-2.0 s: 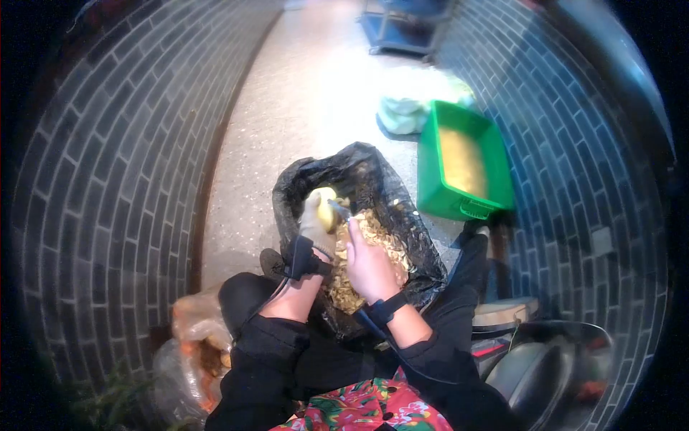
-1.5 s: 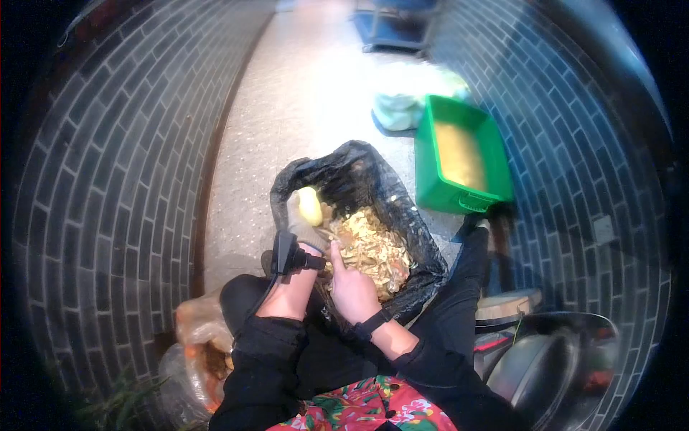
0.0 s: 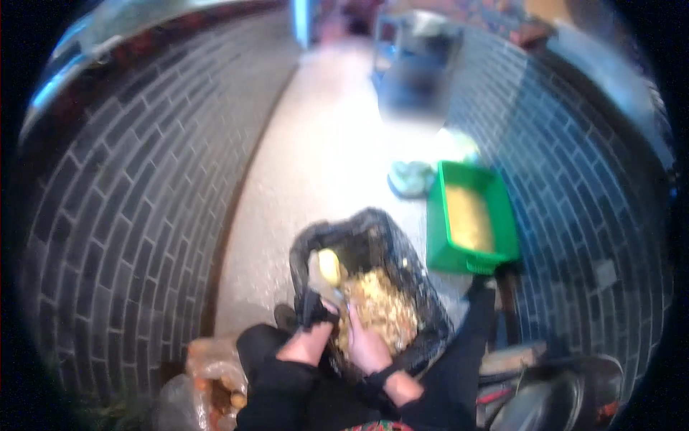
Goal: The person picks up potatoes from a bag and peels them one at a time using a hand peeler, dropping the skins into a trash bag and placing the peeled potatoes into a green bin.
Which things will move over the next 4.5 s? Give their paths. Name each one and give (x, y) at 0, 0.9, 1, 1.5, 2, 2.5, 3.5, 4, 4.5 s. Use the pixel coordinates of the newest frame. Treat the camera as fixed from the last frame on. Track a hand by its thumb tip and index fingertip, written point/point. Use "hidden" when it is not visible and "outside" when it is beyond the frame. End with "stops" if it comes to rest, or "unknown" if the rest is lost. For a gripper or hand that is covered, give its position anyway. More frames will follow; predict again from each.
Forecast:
pale yellow peeled potato: (328, 267) (366, 299) (374, 303) (370, 306) (361, 287) (363, 289) (341, 276) (348, 287) (337, 276)
metal hand peeler: (347, 304) (398, 320) (403, 319) (415, 330) (403, 312) (384, 294) (365, 310) (370, 294) (374, 294)
left hand: (310, 254)/(329, 255) (360, 279)/(377, 289) (371, 284)/(386, 293) (365, 289)/(379, 298) (352, 267)/(369, 274) (353, 268)/(366, 275) (327, 257)/(347, 264) (334, 267)/(353, 270) (323, 257)/(344, 258)
right hand: (350, 330)/(354, 304) (396, 333)/(399, 320) (402, 333)/(406, 316) (416, 343)/(419, 327) (401, 332)/(403, 316) (387, 314)/(388, 295) (370, 329)/(369, 311) (372, 314)/(373, 295) (380, 311)/(377, 296)

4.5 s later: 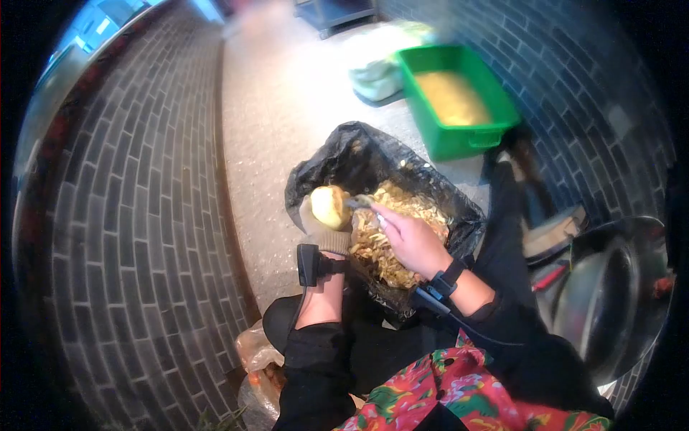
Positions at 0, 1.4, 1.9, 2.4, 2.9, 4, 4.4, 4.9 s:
metal hand peeler: (370, 209) (352, 229) (371, 202) (356, 219) (365, 202) (361, 204) (353, 200) (352, 228)
left hand: (307, 195)/(329, 186) (300, 208)/(322, 198) (309, 197)/(331, 191) (307, 205)/(330, 198) (305, 199)/(328, 190) (300, 201)/(322, 190) (342, 206)/(332, 195) (299, 208)/(324, 198)
right hand: (385, 225)/(376, 210) (364, 252)/(359, 227) (383, 222)/(374, 198) (366, 243)/(361, 221) (381, 222)/(373, 203) (375, 227)/(366, 204) (364, 226)/(359, 201) (363, 253)/(359, 228)

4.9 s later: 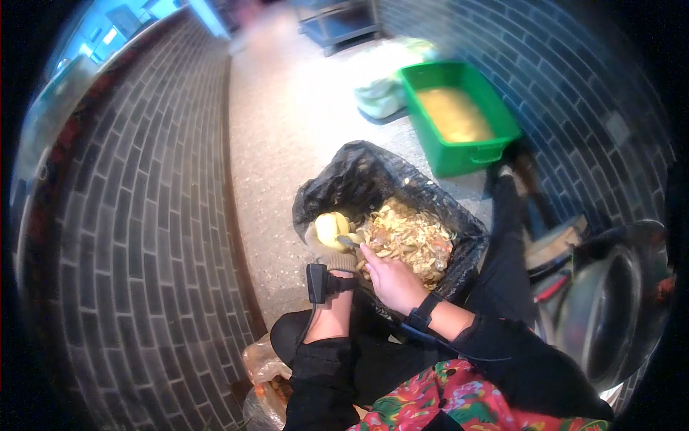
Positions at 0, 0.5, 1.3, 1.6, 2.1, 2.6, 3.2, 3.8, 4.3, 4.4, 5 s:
pale yellow peeled potato: (333, 231) (333, 225) (329, 227) (337, 227) (325, 223) (345, 224) (328, 222) (325, 226) (335, 224) (336, 225) (345, 239)
metal hand peeler: (358, 246) (365, 217) (356, 256) (364, 218) (360, 252) (370, 210) (363, 217) (350, 244) (357, 253) (359, 254) (369, 225)
left hand: (307, 226)/(331, 216) (307, 218)/(329, 206) (312, 227)/(331, 220) (314, 214)/(336, 211) (304, 213)/(324, 211) (323, 212)/(347, 205) (302, 216)/(324, 206) (304, 219)/(321, 214) (311, 216)/(331, 210) (311, 217)/(331, 211) (321, 224)/(337, 219)
right hand: (369, 269)/(365, 246) (378, 237)/(371, 215) (370, 274)/(361, 253) (377, 236)/(371, 216) (374, 266)/(364, 250) (383, 227)/(375, 208) (374, 238)/(367, 217) (361, 264)/(355, 241) (372, 271)/(364, 251) (373, 272)/(365, 254) (385, 241)/(374, 220)

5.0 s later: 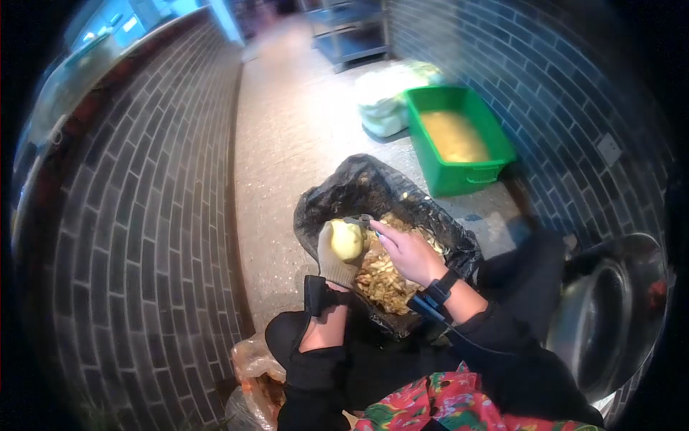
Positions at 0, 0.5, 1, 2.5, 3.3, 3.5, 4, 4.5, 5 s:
pale yellow peeled potato: (346, 239) (333, 235) (339, 230) (346, 239) (355, 230) (353, 233) (350, 237) (324, 233) (340, 230)
metal hand peeler: (370, 224) (354, 252) (367, 236) (367, 237) (376, 217) (372, 221) (367, 231) (352, 260) (369, 217)
left hand: (324, 223)/(340, 220) (312, 227)/(330, 224) (318, 220)/(343, 218) (325, 228)/(340, 225) (335, 215)/(353, 213) (333, 217)/(351, 215) (327, 225)/(341, 221) (304, 229)/(325, 225) (318, 215)/(337, 213)
right hand: (384, 240)/(375, 221) (364, 270)/(359, 252) (371, 257)/(368, 236) (374, 261)/(371, 241) (388, 235)/(381, 218) (382, 243)/(377, 223) (374, 256)/(373, 233) (362, 277)/(359, 254) (380, 229)/(373, 213)

